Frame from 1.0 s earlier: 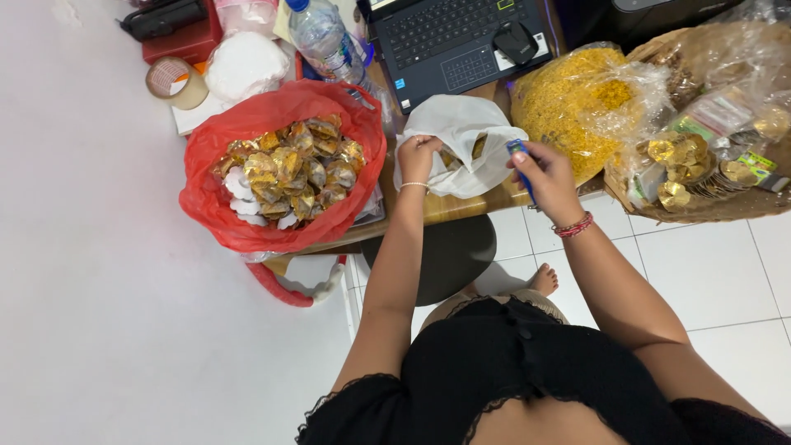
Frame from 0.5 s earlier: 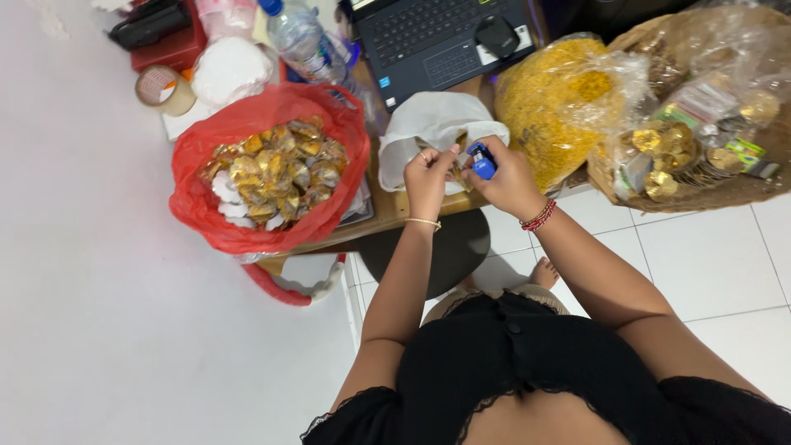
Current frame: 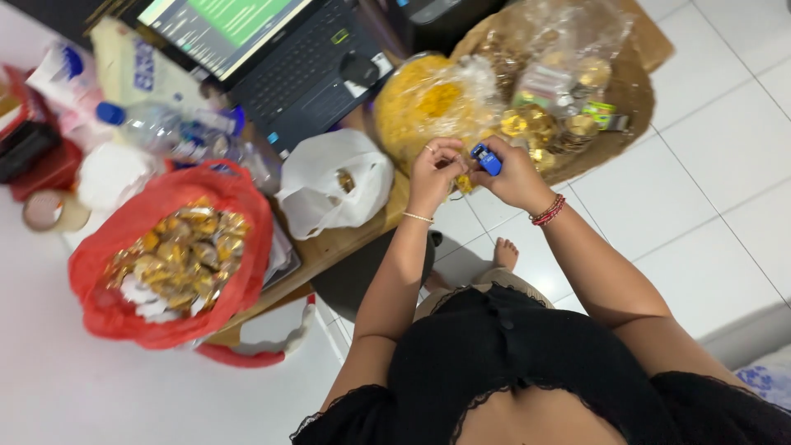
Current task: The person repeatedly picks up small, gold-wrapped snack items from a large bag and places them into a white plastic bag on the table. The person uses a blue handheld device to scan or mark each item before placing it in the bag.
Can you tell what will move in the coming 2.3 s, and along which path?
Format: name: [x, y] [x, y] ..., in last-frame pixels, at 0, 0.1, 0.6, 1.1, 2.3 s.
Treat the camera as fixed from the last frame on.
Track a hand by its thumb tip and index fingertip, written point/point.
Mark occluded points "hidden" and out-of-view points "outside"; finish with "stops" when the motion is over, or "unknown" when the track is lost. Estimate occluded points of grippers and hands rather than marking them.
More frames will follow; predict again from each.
blue handheld stapler: [487, 159] [519, 149] [643, 119] [587, 129] [548, 144]
small clear packet with golden contents: [462, 180] [492, 173] [522, 162] [554, 150] [521, 160]
left hand: [464, 167]/[462, 144] [494, 159]/[490, 138] [508, 125]/[501, 115] [552, 122]/[553, 114] [522, 138]/[535, 115]
right hand: [472, 175]/[476, 153] [506, 166]/[511, 144] [621, 133]/[632, 113] [570, 142]/[573, 115] [527, 160]/[537, 137]

